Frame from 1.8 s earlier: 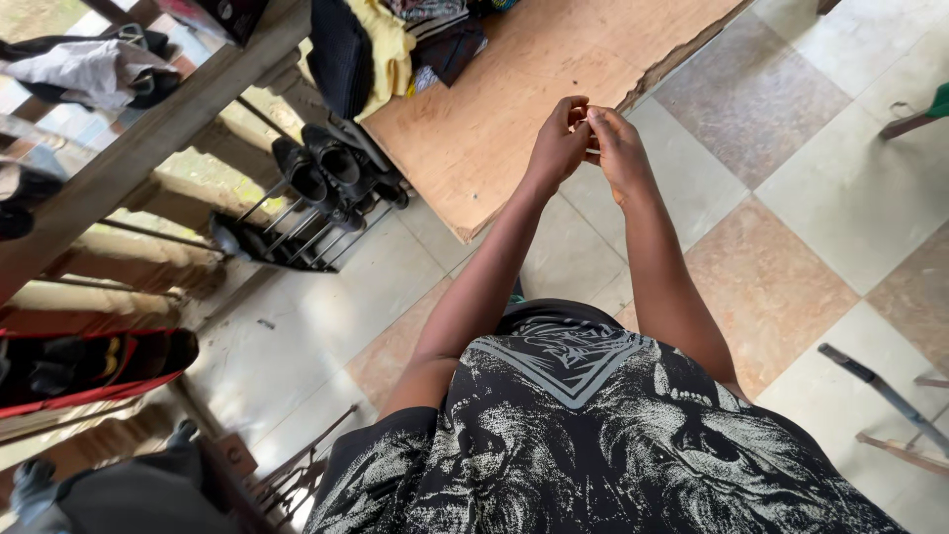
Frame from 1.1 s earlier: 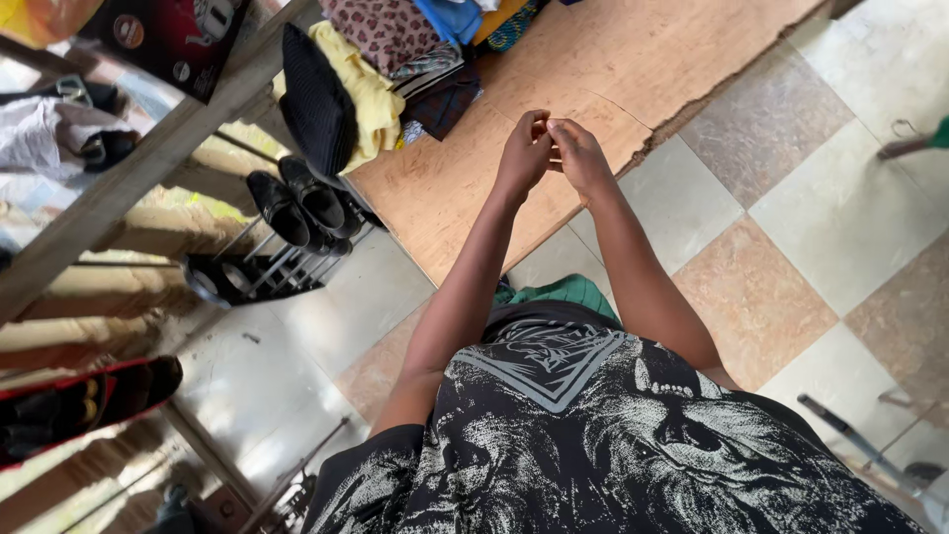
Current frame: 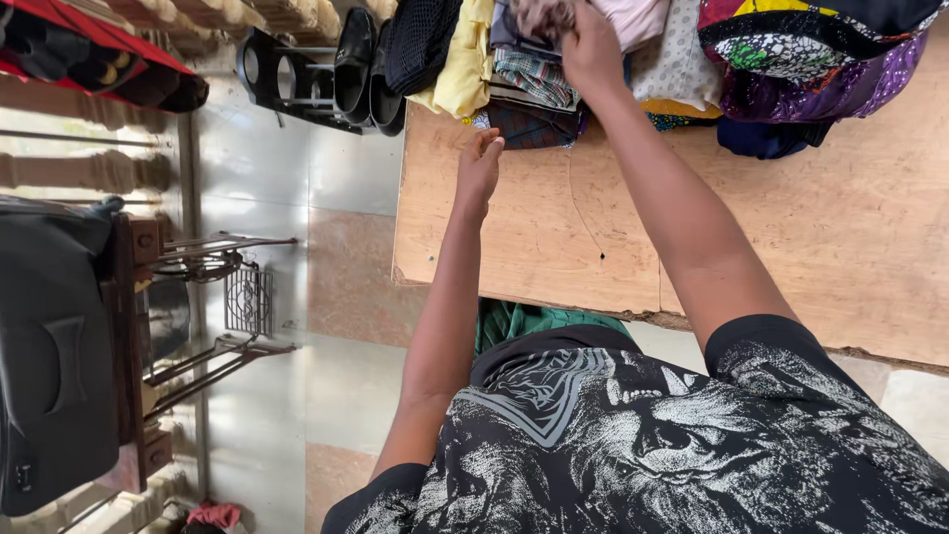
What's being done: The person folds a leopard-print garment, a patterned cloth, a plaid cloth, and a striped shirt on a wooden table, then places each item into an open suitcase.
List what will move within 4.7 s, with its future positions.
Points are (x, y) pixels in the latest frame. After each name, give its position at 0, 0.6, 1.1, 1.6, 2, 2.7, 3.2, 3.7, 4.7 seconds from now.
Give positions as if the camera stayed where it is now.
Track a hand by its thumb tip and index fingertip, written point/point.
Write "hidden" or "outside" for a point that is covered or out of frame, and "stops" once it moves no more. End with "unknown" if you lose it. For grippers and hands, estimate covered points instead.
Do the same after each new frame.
pink leopard-print garment: (540, 18) (542, 97) (545, 182) (571, 257) (589, 264) (690, 278) (677, 268) (692, 268) (708, 244)
left hand: (500, 138)/(500, 131) (508, 154)/(510, 144) (458, 170)/(469, 150) (529, 247)/(505, 238) (542, 258)/(528, 253) (672, 273)/(667, 241) (608, 294)/(615, 249) (564, 289)/(567, 244) (583, 244)/(593, 222)

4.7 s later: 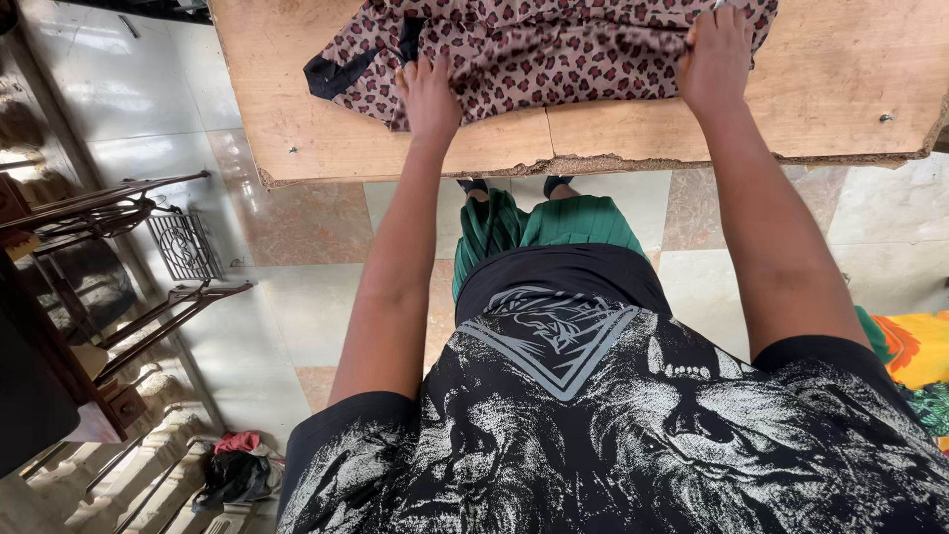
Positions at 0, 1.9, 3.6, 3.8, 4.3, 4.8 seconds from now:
pink leopard-print garment: (556, 52) (565, 61) (558, 39) (559, 34) (556, 12) (555, 29)
left hand: (441, 94)/(445, 61) outside (432, 49)/(424, 48) (447, 43)/(422, 19) outside outside

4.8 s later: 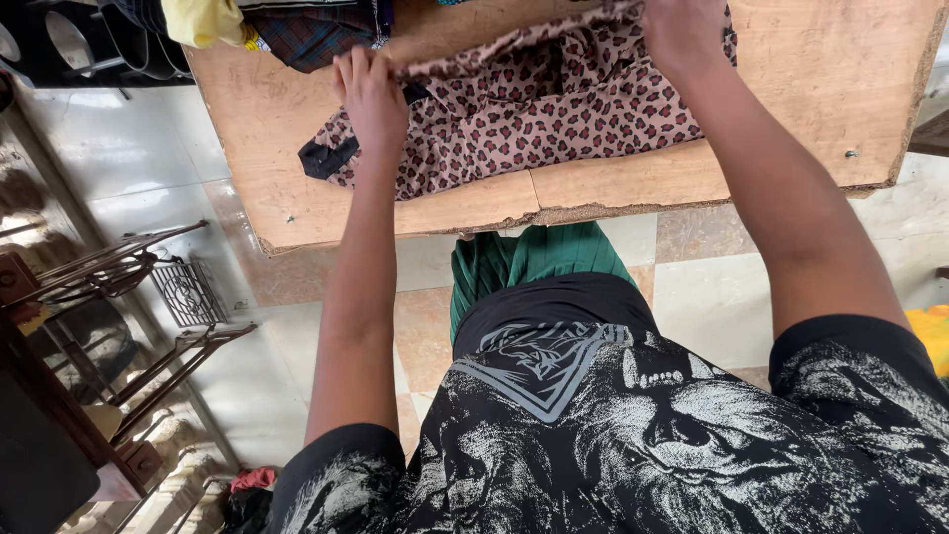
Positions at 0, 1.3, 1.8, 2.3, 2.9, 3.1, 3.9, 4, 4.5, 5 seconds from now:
pink leopard-print garment: (531, 107) (564, 121) (534, 126) (469, 134) (449, 140) (452, 137) (475, 142) (479, 141) (445, 150) (446, 155)
left hand: (389, 83)/(389, 70) (572, 128)/(560, 79) (615, 155)/(603, 108) (513, 111)/(506, 119) (492, 120)/(477, 107) (530, 147)/(505, 103) (550, 168)/(521, 114) (542, 164)/(519, 113) (446, 155)/(437, 145) (386, 176)/(335, 181)

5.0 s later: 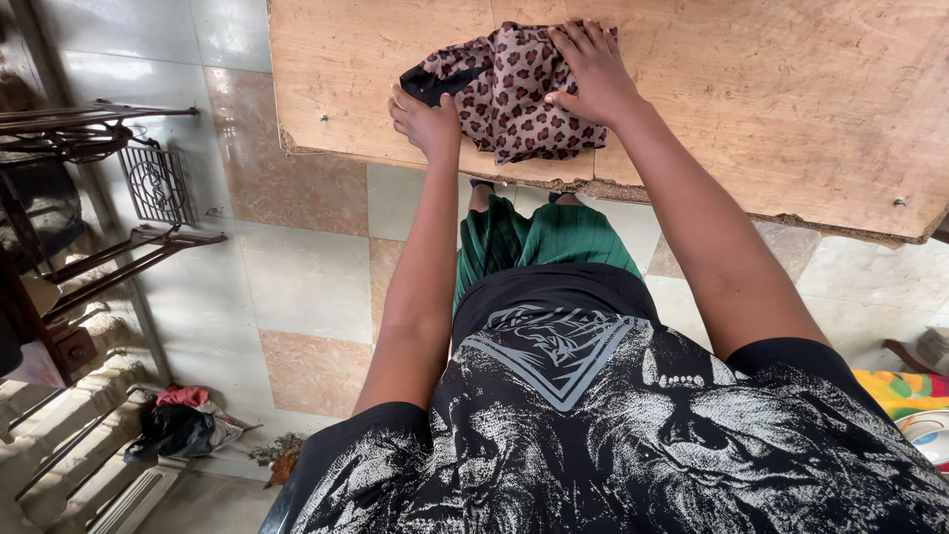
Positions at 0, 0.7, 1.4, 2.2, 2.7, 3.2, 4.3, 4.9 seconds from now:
pink leopard-print garment: (522, 92) (537, 95) (550, 91) (512, 108) (513, 103) (512, 100) (504, 116) (498, 132)
left hand: (447, 98)/(392, 86) (453, 96)/(437, 71) (514, 114)/(525, 93) (467, 86)/(442, 80) (466, 75)/(474, 92) (481, 97)/(457, 102) (496, 156)/(478, 173) (480, 148)/(478, 143)
right hand: (550, 99)/(555, 27) (509, 89)/(503, 94) (547, 93)/(532, 83) (530, 66)/(552, 56) (542, 52)/(553, 65) (551, 54)/(554, 63) (541, 92)/(530, 53) (512, 97)/(513, 106)

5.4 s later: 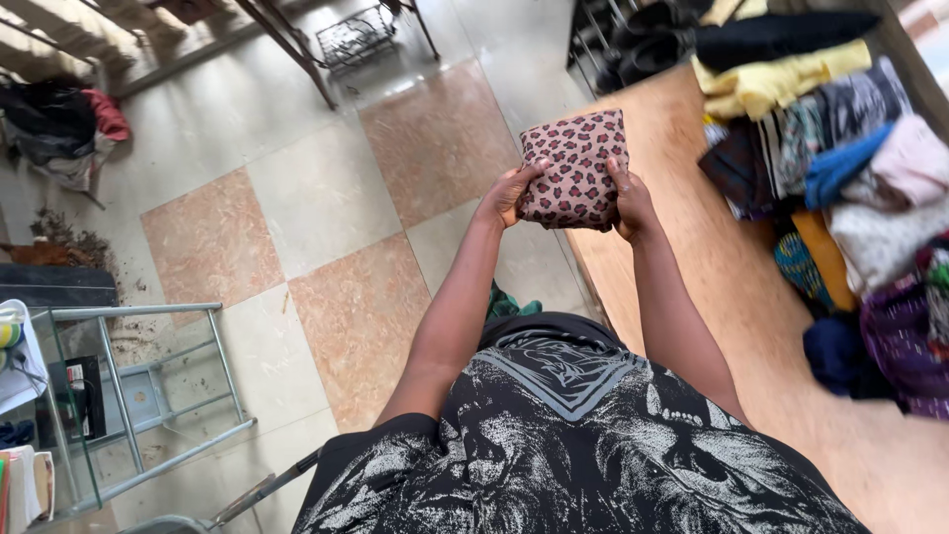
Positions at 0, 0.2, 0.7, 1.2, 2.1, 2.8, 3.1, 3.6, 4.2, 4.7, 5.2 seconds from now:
pink leopard-print garment: (574, 169) (516, 131) (394, 85) (349, 37) outside outside outside outside outside outside outside
left hand: (544, 164)/(551, 167) (483, 132)/(485, 127) (359, 94)/(359, 81) (312, 41)/(313, 31) outside outside outside outside outside outside outside
right hand: (612, 162)/(595, 164) (549, 115)/(534, 124) (415, 62)/(409, 77) (359, 1)/(357, 20) outside outside outside outside outside outside outside

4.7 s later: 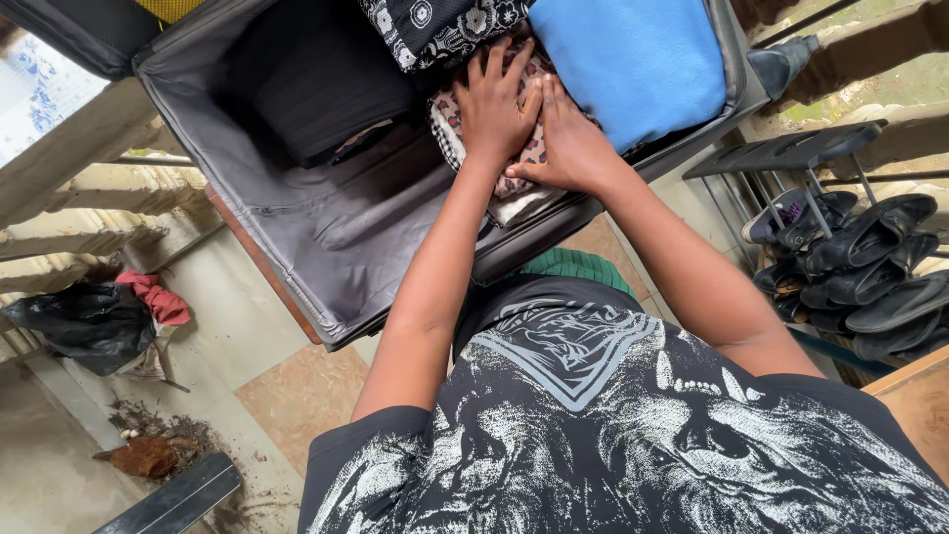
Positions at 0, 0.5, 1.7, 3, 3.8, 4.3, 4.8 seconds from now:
left hand: (541, 85)/(530, 39) (548, 100)/(531, 47) (595, 125)/(556, 74) outside outside outside outside
right hand: (510, 176)/(553, 76) (517, 195)/(571, 112) (632, 214)/(658, 174) outside outside outside outside

